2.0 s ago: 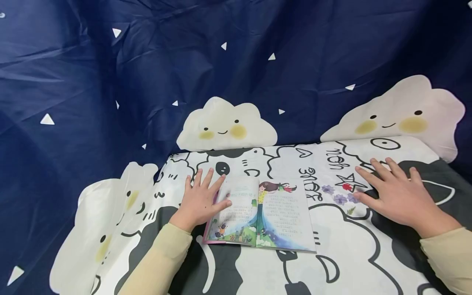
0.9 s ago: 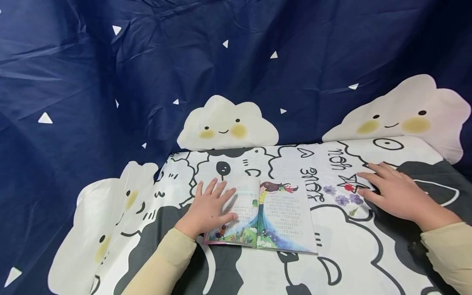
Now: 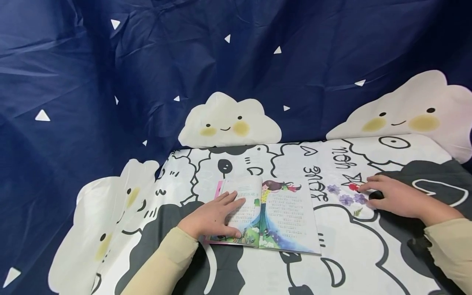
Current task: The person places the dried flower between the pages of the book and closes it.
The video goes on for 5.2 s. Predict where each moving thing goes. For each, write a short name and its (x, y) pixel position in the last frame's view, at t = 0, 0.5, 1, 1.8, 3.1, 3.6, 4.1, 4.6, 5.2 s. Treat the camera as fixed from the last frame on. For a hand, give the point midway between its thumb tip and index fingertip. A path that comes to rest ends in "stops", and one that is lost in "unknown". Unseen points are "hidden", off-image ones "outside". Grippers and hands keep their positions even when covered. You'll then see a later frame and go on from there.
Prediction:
purple dried flower: (361, 198) (361, 198) (361, 198) (361, 201) (360, 199) (332, 195) (296, 199) (285, 204) (284, 204)
right hand: (366, 197) (368, 198) (369, 199) (369, 199) (367, 198) (340, 194) (304, 197) (293, 201) (292, 199)

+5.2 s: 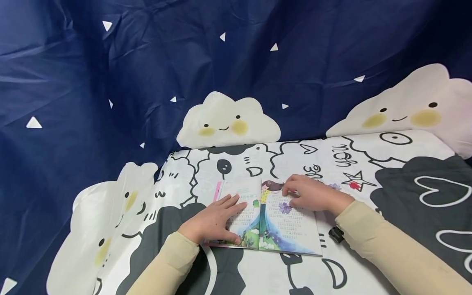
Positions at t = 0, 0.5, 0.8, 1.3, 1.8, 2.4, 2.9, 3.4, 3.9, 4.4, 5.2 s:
right hand: (292, 199) (302, 190) (303, 188) (305, 188) (305, 187) (309, 183) (296, 179) (279, 196) (277, 207) (283, 213) (341, 184)

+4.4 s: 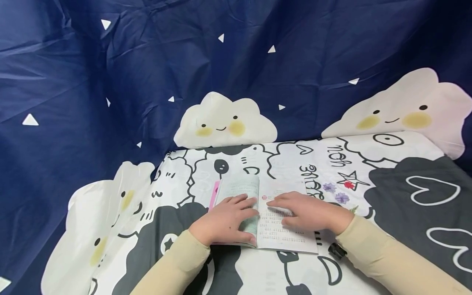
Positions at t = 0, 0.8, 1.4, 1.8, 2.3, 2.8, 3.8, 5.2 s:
purple dried flower: (341, 198) (341, 198) (341, 198) (341, 198) (342, 197) (345, 203) (346, 204) (298, 198)
right hand: (280, 212) (336, 184) (348, 190) (347, 194) (352, 196) (350, 197) (353, 201) (305, 193)

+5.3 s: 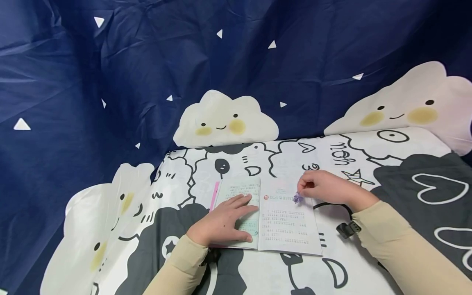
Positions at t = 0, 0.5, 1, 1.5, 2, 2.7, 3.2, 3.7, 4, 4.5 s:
purple dried flower: (299, 198) (284, 206) stops
right hand: (307, 193) (291, 199) (290, 199) (301, 183) (306, 185) (307, 184) (306, 184) (312, 189) (311, 188) (302, 178)

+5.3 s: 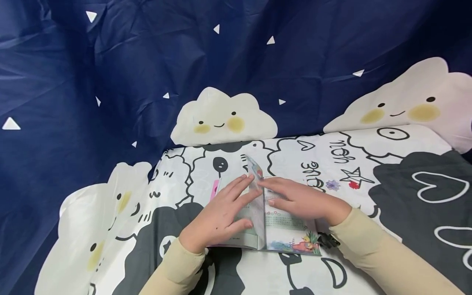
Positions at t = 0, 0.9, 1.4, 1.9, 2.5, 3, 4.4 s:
left hand: (262, 206) (260, 217) (261, 220) (260, 225) unknown
right hand: (269, 191) (265, 212) (273, 206) (297, 193) (332, 183) (341, 183) (345, 186)

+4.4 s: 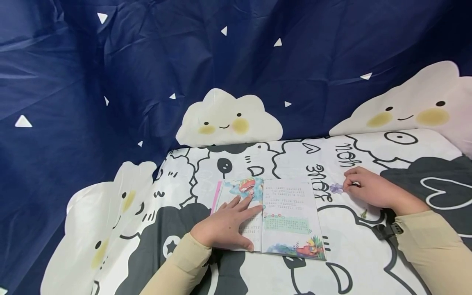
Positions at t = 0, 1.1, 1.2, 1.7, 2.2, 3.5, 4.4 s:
purple dried flower: (336, 188) (335, 187) (334, 187) (325, 185) (300, 191) (283, 209) (283, 208)
right hand: (350, 189) (344, 185) (343, 185) (334, 183) (310, 191) (295, 204) (307, 187)

